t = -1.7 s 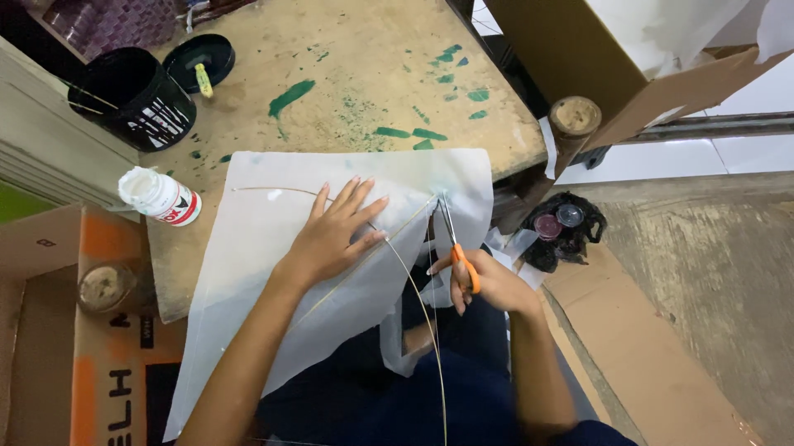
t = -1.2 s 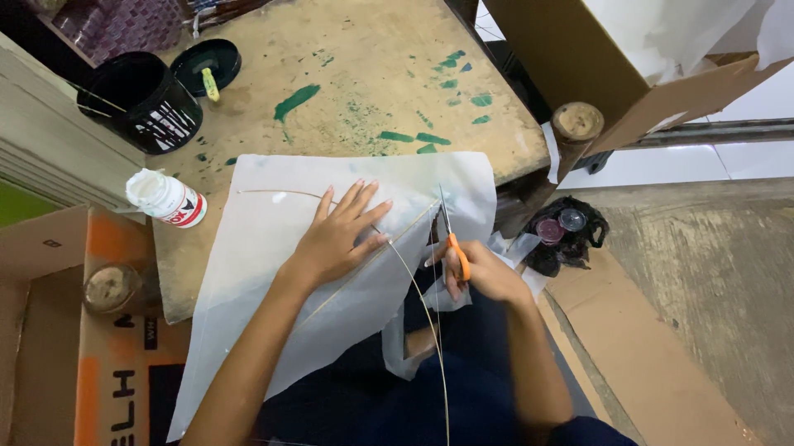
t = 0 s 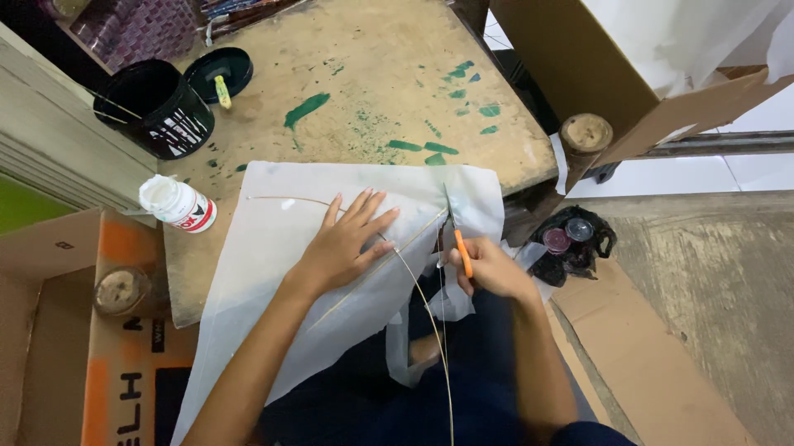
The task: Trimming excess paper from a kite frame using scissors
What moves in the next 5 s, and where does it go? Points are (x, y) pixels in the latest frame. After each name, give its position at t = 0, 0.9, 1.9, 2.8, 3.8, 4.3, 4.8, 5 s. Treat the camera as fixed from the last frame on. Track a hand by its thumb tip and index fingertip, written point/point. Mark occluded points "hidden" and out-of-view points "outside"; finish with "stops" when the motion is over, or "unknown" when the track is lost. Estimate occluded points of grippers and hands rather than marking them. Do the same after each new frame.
orange-handled scissors: (458, 232) (470, 217) (489, 228) (470, 167) (478, 108) (462, 119) (473, 124) (476, 138)
white paper kite with bamboo frame: (335, 273) (340, 251) (342, 233) (343, 222) (382, 180) (382, 176) (380, 157) (380, 156)
left hand: (394, 246)/(400, 214) (401, 193)/(411, 166) (403, 168)/(403, 142) (397, 154)/(396, 129) (453, 132)/(442, 94) (361, 170)/(337, 146) (355, 136)/(347, 102) (351, 128)/(343, 95)
right hand: (443, 255)/(463, 281) (459, 233)/(445, 242) (492, 249)/(472, 262) (475, 191)/(458, 214) (472, 114)/(438, 133) (454, 122)/(427, 140) (467, 129)/(436, 144) (469, 146)/(439, 157)

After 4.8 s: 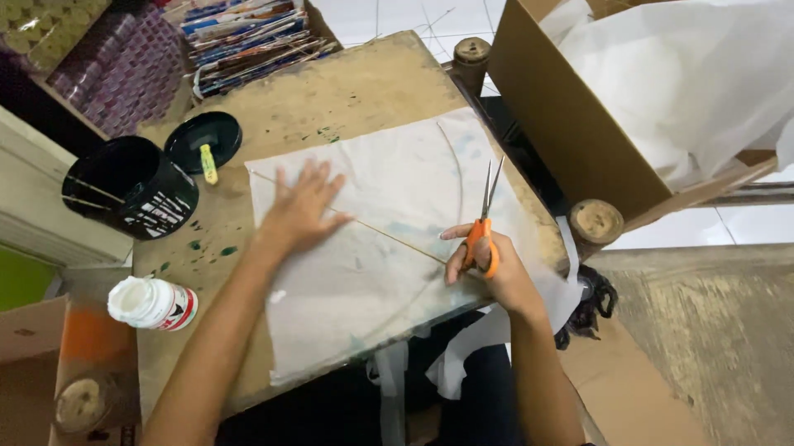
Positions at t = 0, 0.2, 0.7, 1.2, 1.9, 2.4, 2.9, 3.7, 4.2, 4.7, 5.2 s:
orange-handled scissors: (483, 223) (487, 241) (498, 305) (502, 307) (487, 370) (472, 390) (473, 371) (468, 359) stops
white paper kite with bamboo frame: (378, 235) (379, 236) (380, 239) (391, 245) (401, 232) (399, 238) (399, 239) (398, 236) stops
left hand: (352, 216)/(343, 177) (348, 207)/(340, 172) (409, 304)/(419, 263) (423, 318)/(439, 286) (428, 302)/(440, 269) (447, 318)/(452, 292) (441, 318)/(453, 294) (440, 311)/(444, 285) stops
right hand: (478, 236)/(442, 236) (482, 257)/(445, 252) (493, 330)/(453, 310) (498, 331)/(459, 315) (487, 407)/(449, 381) (464, 416)/(439, 408) (467, 396)/(440, 387) (451, 386)/(440, 387) (449, 387)/(442, 394) (449, 380)/(441, 387) (454, 387)/(440, 387)

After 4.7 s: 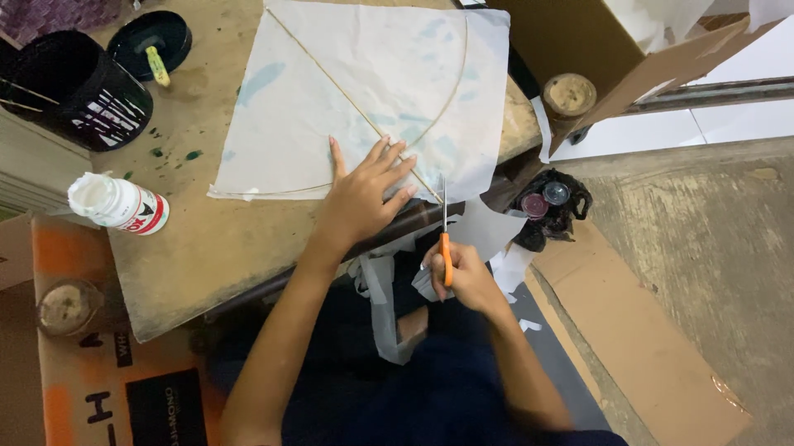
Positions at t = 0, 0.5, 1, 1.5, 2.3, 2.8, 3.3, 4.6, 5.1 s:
orange-handled scissors: (445, 234) (448, 234) (447, 229) (448, 229) (444, 223) (446, 215) (446, 214) (463, 230) (460, 226)
white paper kite with bamboo frame: (367, 111) (366, 111) (367, 110) (368, 109) (368, 108) (368, 107) (369, 108) (362, 132) (360, 131)
left hand: (414, 189)/(419, 161) (415, 188)/(417, 163) (415, 189)/(418, 163) (417, 188)/(419, 162) (415, 187)/(419, 163) (414, 189)/(417, 166) (413, 190)/(417, 166) (397, 191)/(404, 150) (396, 176)/(395, 145)
right hand: (429, 257)/(422, 268) (434, 260)/(421, 266) (435, 248)/(425, 261) (434, 252)/(423, 259) (428, 244)/(419, 256) (432, 237)/(418, 249) (430, 235)/(418, 248) (454, 249)/(438, 259) (452, 245)/(437, 259)

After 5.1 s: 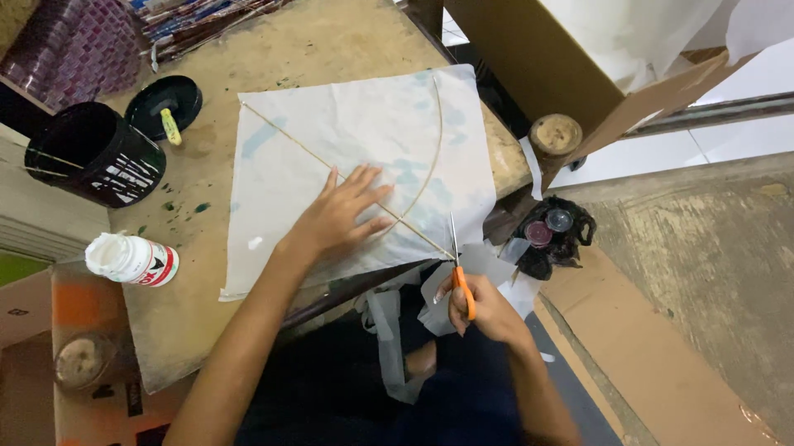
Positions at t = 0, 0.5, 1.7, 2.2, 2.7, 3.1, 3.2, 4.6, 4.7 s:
orange-handled scissors: (458, 268) (457, 268) (456, 261) (463, 268) (462, 269) (456, 262) (456, 258) (455, 250) (455, 250)
right hand: (451, 288)/(437, 300) (445, 293)/(437, 300) (445, 281)/(438, 293) (456, 293)/(443, 303) (458, 296)/(444, 296) (451, 284)/(436, 290) (450, 279)/(435, 290) (442, 270)/(437, 286) (443, 271)/(439, 284)

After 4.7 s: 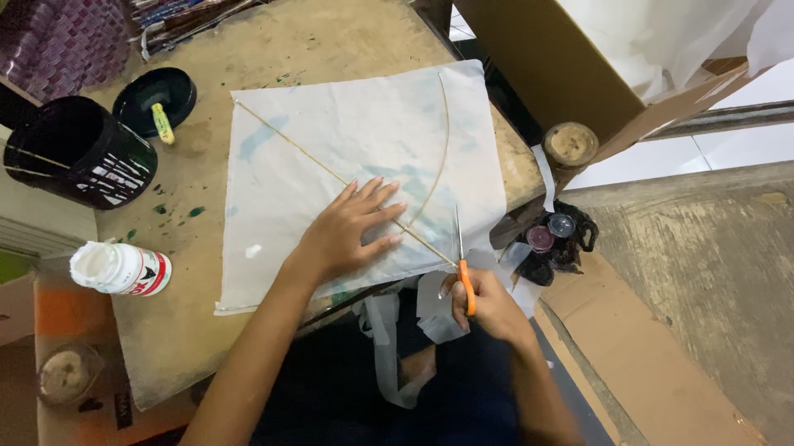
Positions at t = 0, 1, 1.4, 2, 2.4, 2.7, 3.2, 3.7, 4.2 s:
white paper kite with bamboo frame: (360, 186) (359, 185) (359, 185) (359, 209) (359, 218) stops
left hand: (400, 242)/(405, 212) (402, 242)/(405, 211) (402, 243)/(405, 212) (408, 262)/(410, 225) (414, 246)/(415, 214) (429, 236)/(430, 201) stops
right hand: (451, 283)/(445, 296) (442, 280)/(444, 295) (448, 275)/(445, 291) (463, 294)/(464, 314) (466, 300)/(461, 311) (465, 295)/(458, 307) (456, 291)/(466, 308) (452, 289)/(464, 305) (454, 283)/(469, 302)

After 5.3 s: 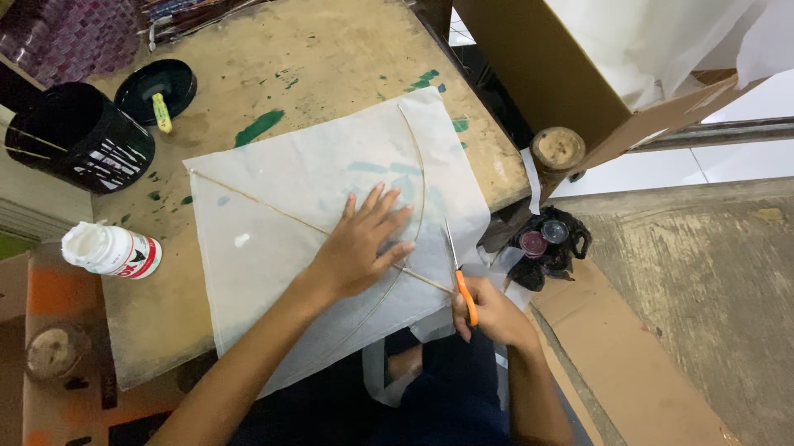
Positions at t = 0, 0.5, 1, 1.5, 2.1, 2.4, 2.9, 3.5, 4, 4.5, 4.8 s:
orange-handled scissors: (458, 273) (456, 267) (456, 263) (453, 260) (452, 256) (453, 256) (455, 259) (453, 252) (452, 247) (450, 249) (451, 257)
white paper kite with bamboo frame: (340, 237) (339, 235) (340, 236) (340, 237) (338, 239) (338, 240) (338, 241) (339, 240) (340, 240) (340, 241) (338, 254)
right hand: (445, 301)/(453, 315) (442, 298)/(456, 314) (439, 294)/(453, 311) (437, 288)/(452, 305) (438, 280)/(453, 304) (440, 290)/(459, 305) (443, 286)/(459, 306) (438, 277)/(454, 297) (444, 271)/(458, 285) (438, 273)/(461, 289) (438, 277)/(456, 293)

